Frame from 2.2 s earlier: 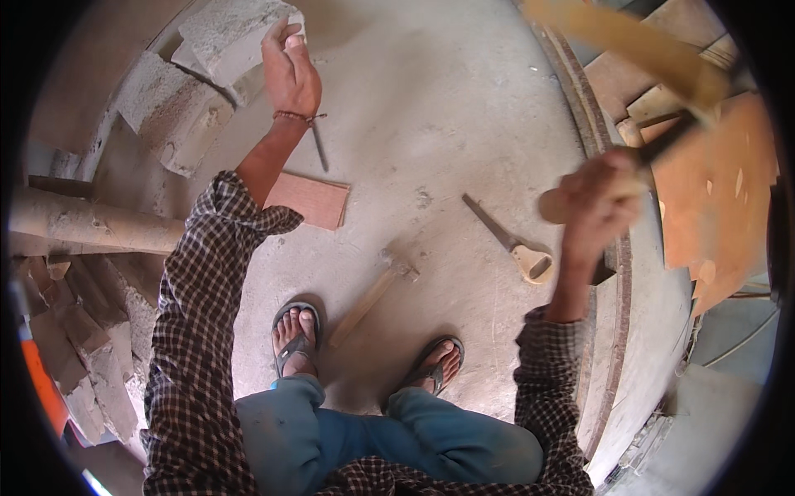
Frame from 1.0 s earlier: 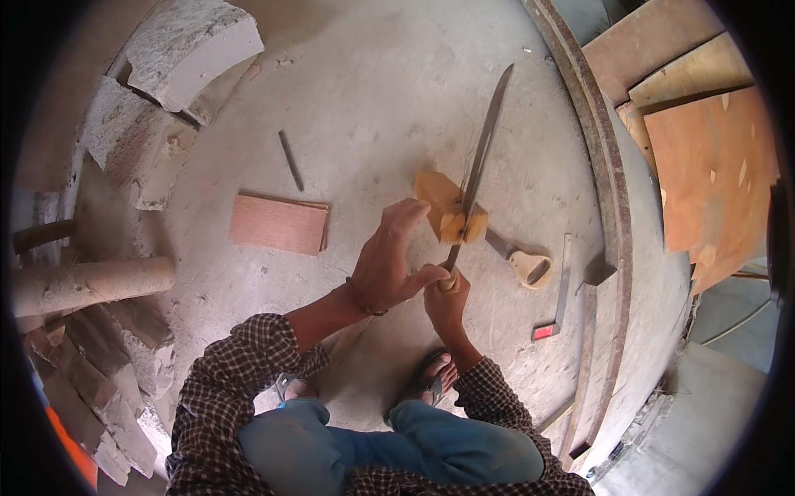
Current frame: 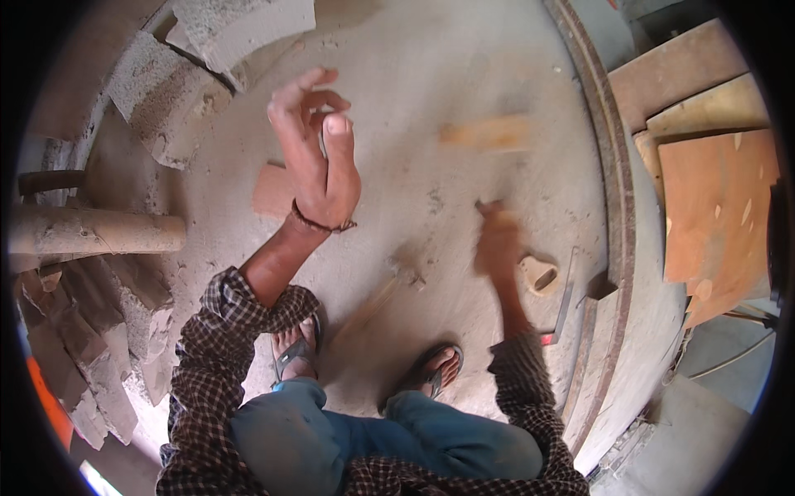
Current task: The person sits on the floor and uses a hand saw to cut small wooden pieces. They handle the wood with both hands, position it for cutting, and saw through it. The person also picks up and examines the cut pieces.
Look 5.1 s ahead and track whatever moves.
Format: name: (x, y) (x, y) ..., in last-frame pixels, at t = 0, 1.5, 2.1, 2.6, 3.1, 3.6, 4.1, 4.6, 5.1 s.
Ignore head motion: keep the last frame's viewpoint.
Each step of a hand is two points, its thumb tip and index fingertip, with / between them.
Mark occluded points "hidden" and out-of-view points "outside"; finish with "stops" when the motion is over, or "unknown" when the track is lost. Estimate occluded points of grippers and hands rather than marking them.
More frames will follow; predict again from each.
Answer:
long machete with wooden handle: (499, 186) (469, 154) (454, 127) (414, 158) (527, 186) (474, 205) (432, 171) (432, 199) (429, 223)
yellowish wooden block: (489, 133) (548, 127) (508, 144) (476, 135) (458, 148) (447, 171) (481, 178) (451, 177) (418, 183)
small wood splinter: hidden hidden hidden hidden (395, 126) (366, 150) (424, 139) (415, 193) (415, 193)
left hand: (336, 114)/(315, 70) (561, 176)/(548, 123) (518, 140)/(503, 124) (473, 120)/(462, 112) (447, 107)/(440, 103) (419, 163)/(420, 115) (475, 191)/(463, 150) (421, 171)/(404, 136) (366, 179)/(367, 138)
right hand: (475, 214)/(478, 212) (506, 224)/(505, 229) (453, 211)/(456, 225) (463, 218)/(464, 222) (539, 236)/(536, 245) (509, 279)/(512, 277) (498, 273)/(503, 263) (487, 266)/(481, 267) (472, 291)/(469, 288)

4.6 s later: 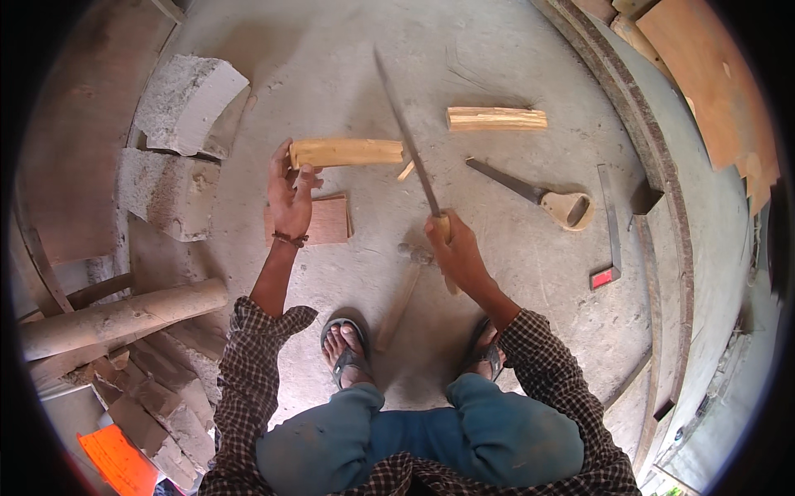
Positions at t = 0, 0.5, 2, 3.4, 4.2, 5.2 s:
long machete with wooden handle: (420, 171) (426, 195) (452, 186) (452, 186) (452, 186) (435, 187)
yellowish wooden block: (347, 153) (322, 172) (335, 242) (276, 242) (292, 246) (293, 239)
left hand: (306, 164)/(288, 142) (276, 190)/(262, 160) (284, 230)/(297, 224) (254, 262)/(235, 228) (279, 257)/(272, 232) (293, 245)/(286, 233)
right hand: (424, 223)/(429, 225) (420, 254)/(427, 251) (383, 263)/(388, 256) (307, 253)/(303, 236) (313, 252)/(307, 235) (369, 246)/(363, 226)

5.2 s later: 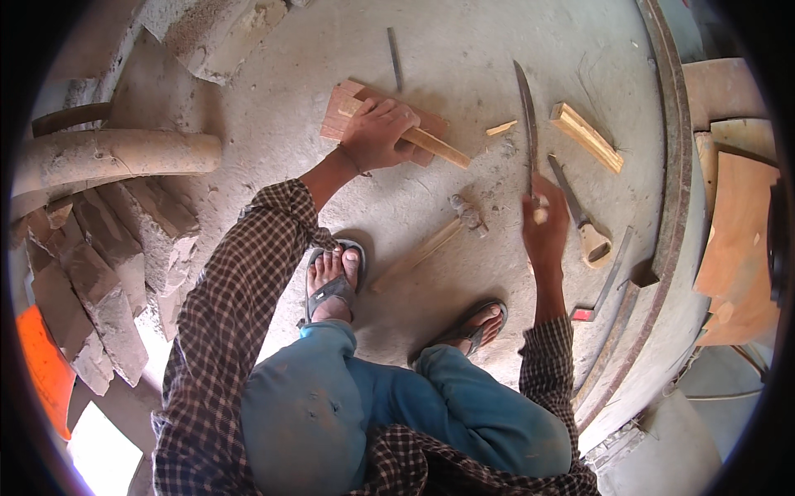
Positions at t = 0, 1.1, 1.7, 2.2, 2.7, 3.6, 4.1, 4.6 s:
long machete with wooden handle: (533, 164) (691, 366) stops
yellowish wooden block: (416, 135) (412, 141) (508, 144) (694, 343) (673, 357) (674, 351) stops
hand saw with beige handle: (580, 221) (583, 220) (612, 260) (637, 388) (633, 337) (625, 334) (629, 333) (640, 322)
left hand: (409, 143)/(413, 123) (407, 150)/(410, 128) (487, 144)/(493, 116) (689, 352)/(697, 336) (671, 358)/(677, 353) (677, 349)/(678, 347) (677, 349)/(678, 346) (670, 350)/(674, 347)
right hand: (520, 202)/(531, 179) (588, 263)/(600, 256) (640, 328)/(632, 326) (663, 438)/(663, 435) (662, 382)/(664, 381) (659, 377)/(663, 376) (663, 374)/(666, 373) (666, 373)/(670, 372)

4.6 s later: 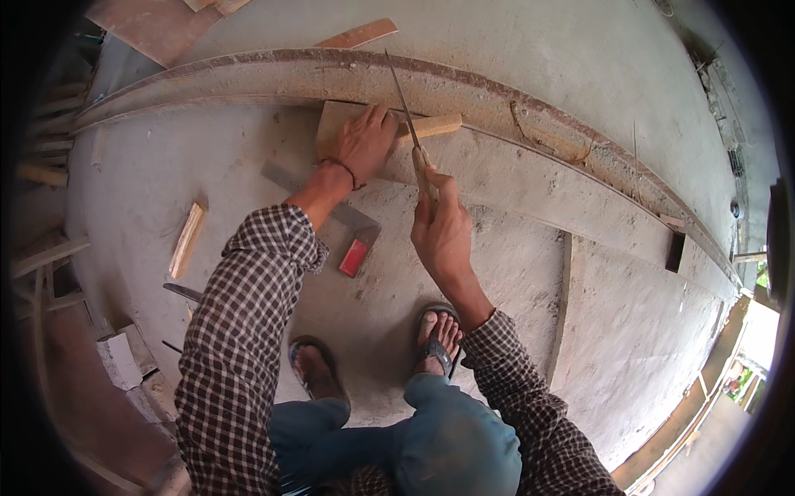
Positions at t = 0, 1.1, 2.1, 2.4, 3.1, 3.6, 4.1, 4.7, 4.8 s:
yellowish wooden block: (400, 133) (291, 63) (332, 54) (335, 51) (334, 58) (329, 49) (339, 48) (348, 41) (348, 39)
hand saw with beige handle: (417, 149) (231, 42) (307, 24) (310, 17) (297, 50) (283, 52) (326, 28) (313, 45) (328, 30)
left hand: (390, 140)/(384, 124) (283, 76)/(285, 52) (327, 58)/(332, 36) (330, 57)/(334, 37) (331, 60)/(329, 46) (326, 53)/(324, 39) (338, 51)/(338, 33) (346, 43)/(349, 25) (346, 43)/(349, 24)
right hand: (421, 194)/(429, 170) (218, 96)/(231, 64) (293, 61)/(305, 41) (299, 47)/(309, 31) (286, 78)/(297, 58) (272, 78)/(282, 56) (314, 59)/(326, 42) (298, 75)/(315, 50) (310, 61)/(326, 38)

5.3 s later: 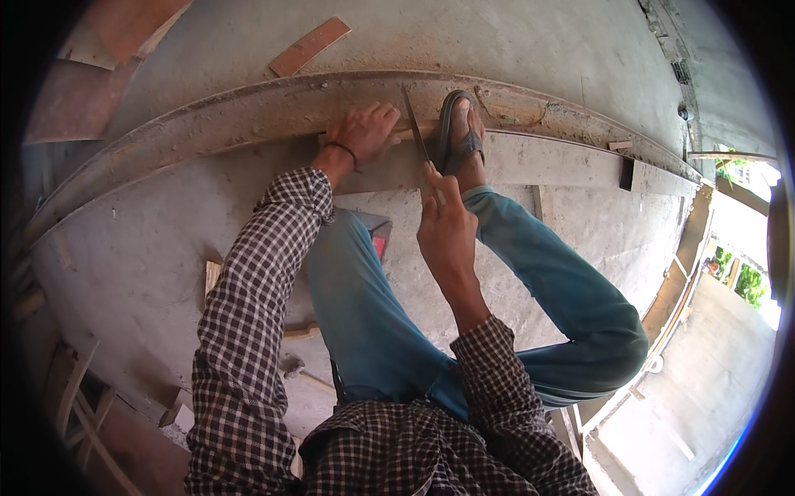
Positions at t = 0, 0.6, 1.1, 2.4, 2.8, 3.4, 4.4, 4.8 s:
hand saw with beige handle: (426, 162) (421, 158) (429, 218) (437, 214) (440, 195) (442, 206) (441, 213) (437, 169)
left hand: (394, 138)/(390, 116) (395, 144)/(391, 122) (392, 149)/(384, 129) (399, 148)/(390, 126) (406, 141)/(398, 118) (404, 141)/(393, 118) (406, 151)/(394, 126) (407, 141)/(396, 119)
right hand: (432, 212)/(435, 194) (427, 206)/(427, 180) (435, 243)/(437, 225) (439, 236)/(440, 219) (443, 211)/(445, 188) (445, 225)/(447, 205) (445, 230)/(445, 203) (443, 213)/(442, 194)

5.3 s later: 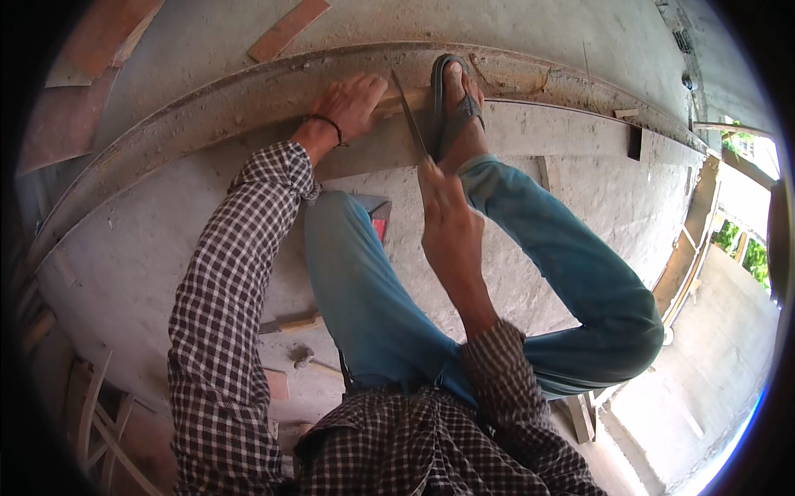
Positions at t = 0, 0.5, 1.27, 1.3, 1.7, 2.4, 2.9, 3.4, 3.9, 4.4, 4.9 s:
yellowish wooden block: (384, 107) (390, 111) (390, 109) (390, 110) (388, 113) (411, 117) (404, 112) (403, 119) (410, 100) (399, 113) (408, 110)
hand saw with beige handle: (425, 157) (425, 151) (430, 152) (434, 168) (436, 205) (455, 213) (441, 168) (452, 223) (443, 137) (447, 205) (445, 157)
left hand: (388, 111)/(376, 88) (390, 117)/(379, 99) (393, 116)/(385, 93) (391, 117)/(383, 94) (392, 119)/(383, 98) (391, 124)/(382, 102) (403, 117)/(397, 95) (404, 128)/(395, 106) (411, 109)/(400, 89) (406, 121)/(394, 100) (409, 124)/(397, 100)
right hand: (435, 201)/(433, 177) (433, 201)/(430, 173) (440, 204)/(438, 178) (441, 213)/(440, 188) (440, 218)/(440, 186) (440, 228)/(443, 196) (446, 206)/(449, 181) (451, 242)/(455, 223) (444, 190)/(445, 161) (448, 228)/(453, 200) (443, 207)/(447, 185)

